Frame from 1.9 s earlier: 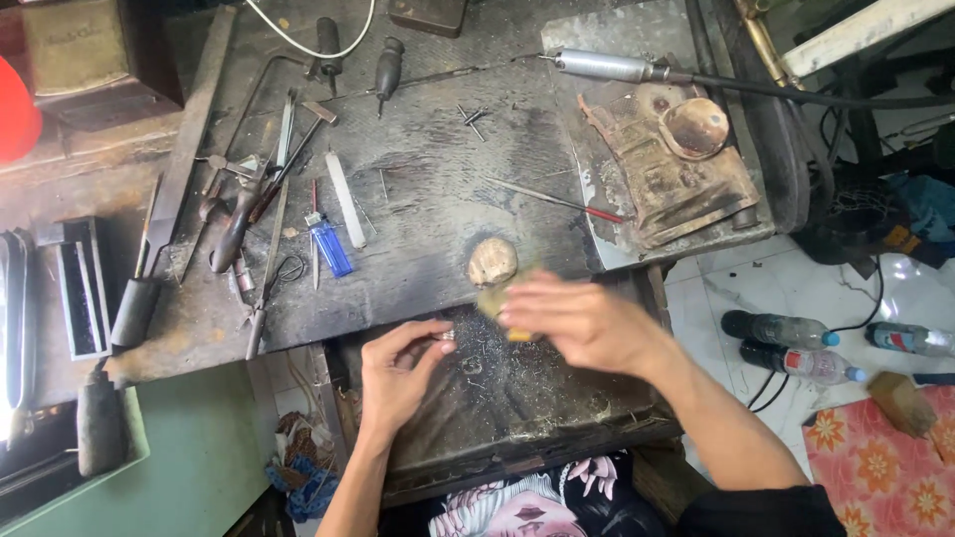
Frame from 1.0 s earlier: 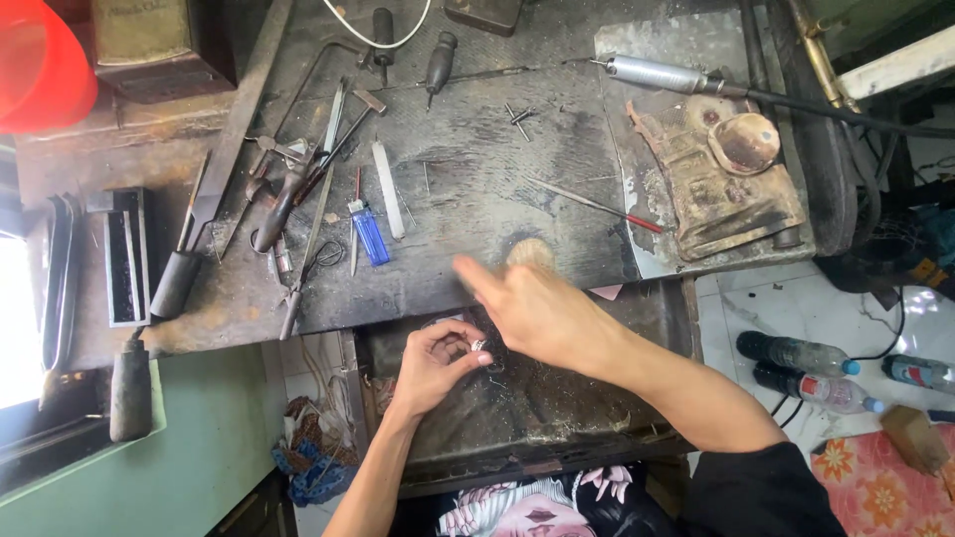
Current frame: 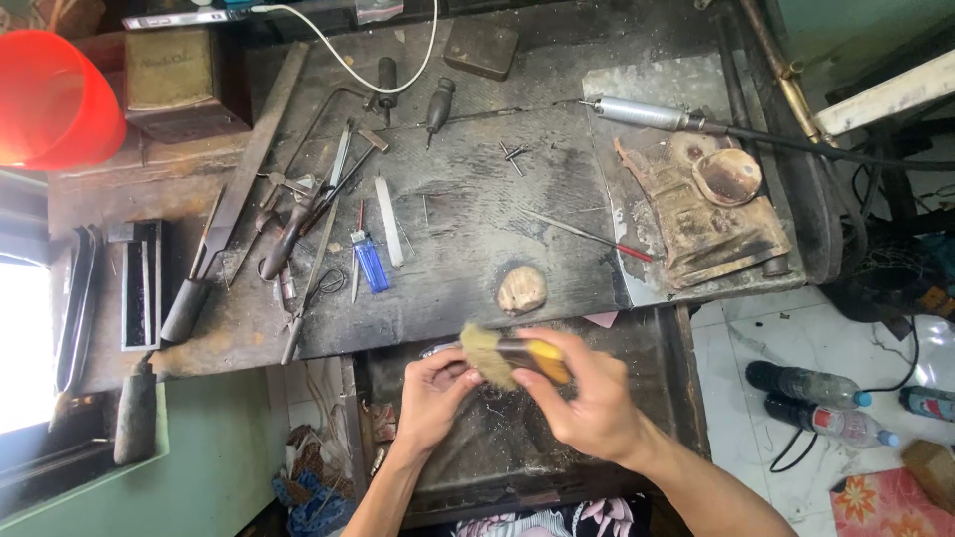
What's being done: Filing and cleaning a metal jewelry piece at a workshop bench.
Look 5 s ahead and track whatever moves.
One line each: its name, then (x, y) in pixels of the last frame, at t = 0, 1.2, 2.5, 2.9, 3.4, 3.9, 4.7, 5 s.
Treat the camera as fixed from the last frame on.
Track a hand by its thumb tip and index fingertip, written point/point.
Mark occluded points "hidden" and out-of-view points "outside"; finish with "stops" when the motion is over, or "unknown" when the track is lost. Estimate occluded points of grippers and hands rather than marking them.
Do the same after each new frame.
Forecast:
small silver ring: hidden (506, 367) (488, 337) (505, 287) (525, 279) (526, 285) stops
wide brush with yellow stub handle: (515, 355) hidden (559, 306) (582, 212) (576, 199) stops
left hand: (480, 375)/(482, 355) (513, 380)/(506, 361) (488, 347)/(488, 321) (496, 295)/(501, 271) (518, 282)/(528, 264) (519, 298)/(517, 263) (521, 297)/(519, 265) (525, 305)/(522, 267)
right hand: (527, 363)/(532, 325) (481, 301)/(450, 261) (562, 329)/(577, 280) (589, 231)/(611, 189) (539, 283)/(545, 269) stops

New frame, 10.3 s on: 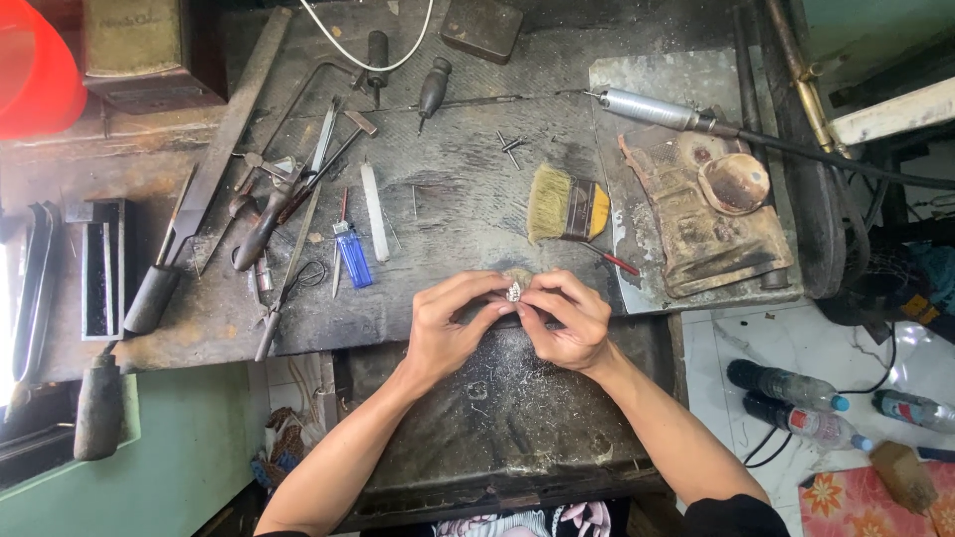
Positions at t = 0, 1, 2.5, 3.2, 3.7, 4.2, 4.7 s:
small silver ring: (513, 291) (511, 289) (501, 284) (494, 273) (493, 277) (489, 273) (503, 274)
silver rotary tool handpiece: (651, 110) (651, 110) (646, 109) (630, 300) (659, 325) (616, 301) (596, 253)
left hand: (507, 305)/(505, 278) (504, 303)/(505, 277) (500, 298)/(497, 275) (496, 288)/(488, 265) (491, 287)/(489, 264) (491, 284)/(490, 260) (499, 284)/(495, 267)
right hand: (520, 298)/(525, 292) (520, 297)/(524, 289) (638, 132)/(667, 108) (637, 299)/(643, 260) (700, 315)/(722, 307) (654, 288)/(641, 266) (628, 212)/(592, 251)

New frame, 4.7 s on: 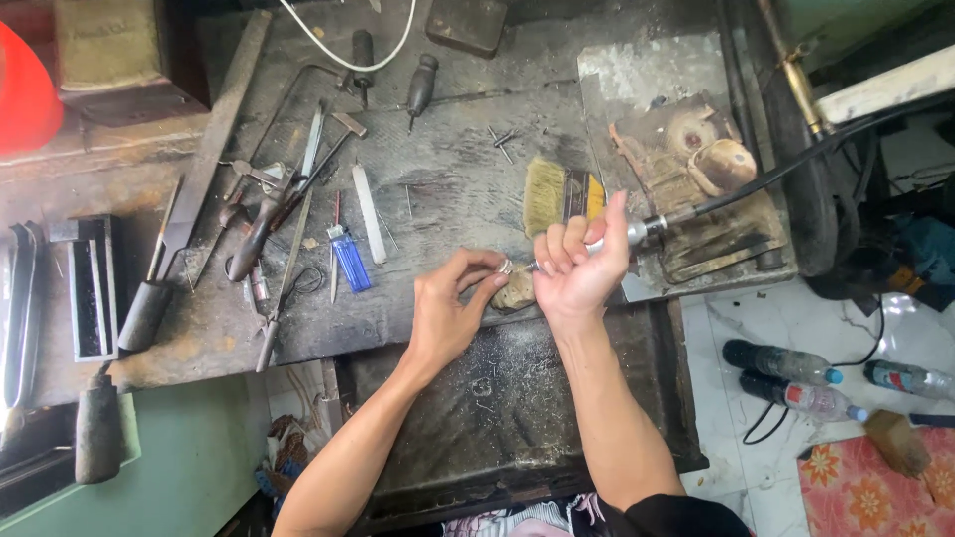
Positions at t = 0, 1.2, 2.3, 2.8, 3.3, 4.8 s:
small silver ring: (506, 267) (515, 265) (511, 264) (505, 254) (497, 250) (529, 271)
silver rotary tool handpiece: (600, 243) (603, 260) (587, 259) (642, 212) (736, 123) (688, 113)
needle file with red handle: (588, 233) (588, 233) (588, 233) (588, 233) (588, 233) (587, 312)
left hand: (502, 278)/(497, 261) (506, 273)/(505, 268) (502, 273)/(501, 267) (498, 264)/(503, 243) (487, 254)/(497, 231) (522, 284)/(534, 258)
right hand: (631, 201)/(595, 241) (624, 223)/(587, 251) (570, 222)/(573, 251) (711, 182)/(673, 193) (787, 121)/(760, 126) (618, 343)/(616, 324)

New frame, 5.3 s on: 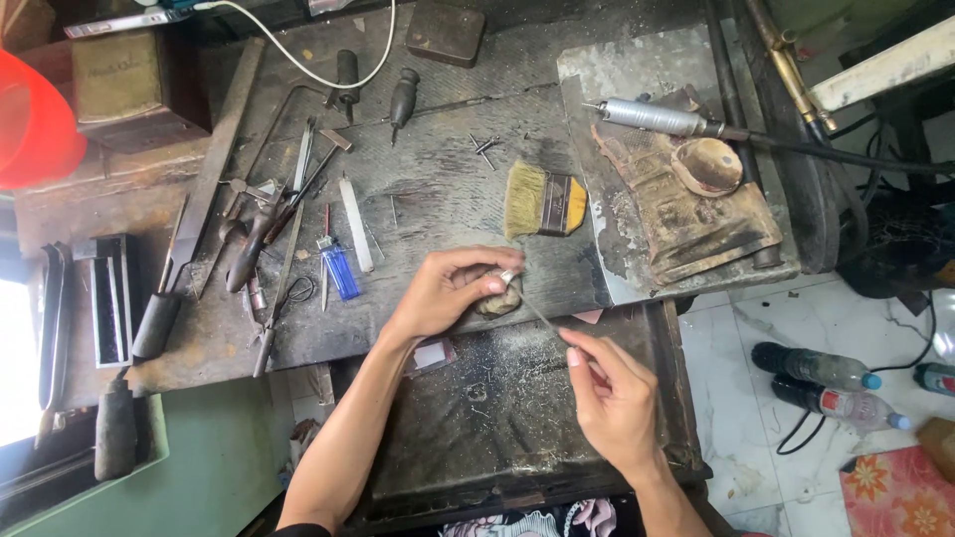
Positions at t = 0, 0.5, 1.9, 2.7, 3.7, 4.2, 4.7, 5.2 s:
small silver ring: (507, 276) (510, 278) (509, 274) (470, 240) (486, 262) (515, 268) (519, 278) (518, 275)
needle file with red handle: (549, 324) (530, 323) (542, 330) (524, 254) (534, 266) (559, 284) (550, 299) (553, 296)
left hand: (501, 286)/(514, 264) (503, 285)/(498, 236) (501, 280)/(492, 240) (475, 260)/(473, 239) (486, 276)/(474, 252) (516, 277)/(514, 257) (518, 289)/(524, 267) (515, 280)/(528, 262)
right hand: (572, 352)/(565, 329) (545, 354)/(540, 331) (574, 365)/(568, 341) (552, 279)/(552, 261) (558, 287)/(555, 264) (565, 316)/(566, 296) (566, 321)/(565, 306) (558, 328)/(562, 305)

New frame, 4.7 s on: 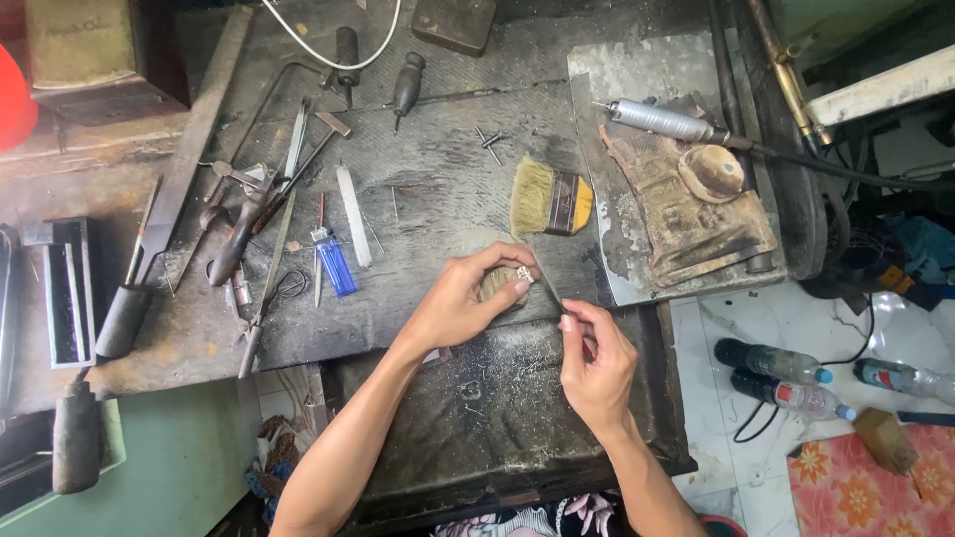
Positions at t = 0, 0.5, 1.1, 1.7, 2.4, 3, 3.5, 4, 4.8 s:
needle file with red handle: (554, 295) (555, 293) (539, 303) (526, 272) (530, 280) (549, 273) (530, 272) (524, 258) (542, 305)
right hand: (569, 318)/(568, 303) (559, 324)/(564, 302) (550, 327)/(545, 298) (543, 313)/(538, 288) (545, 319)/(539, 292) (551, 310)/(553, 280) (542, 305)/(537, 278) (538, 301)/(534, 276) (555, 337)/(552, 315)

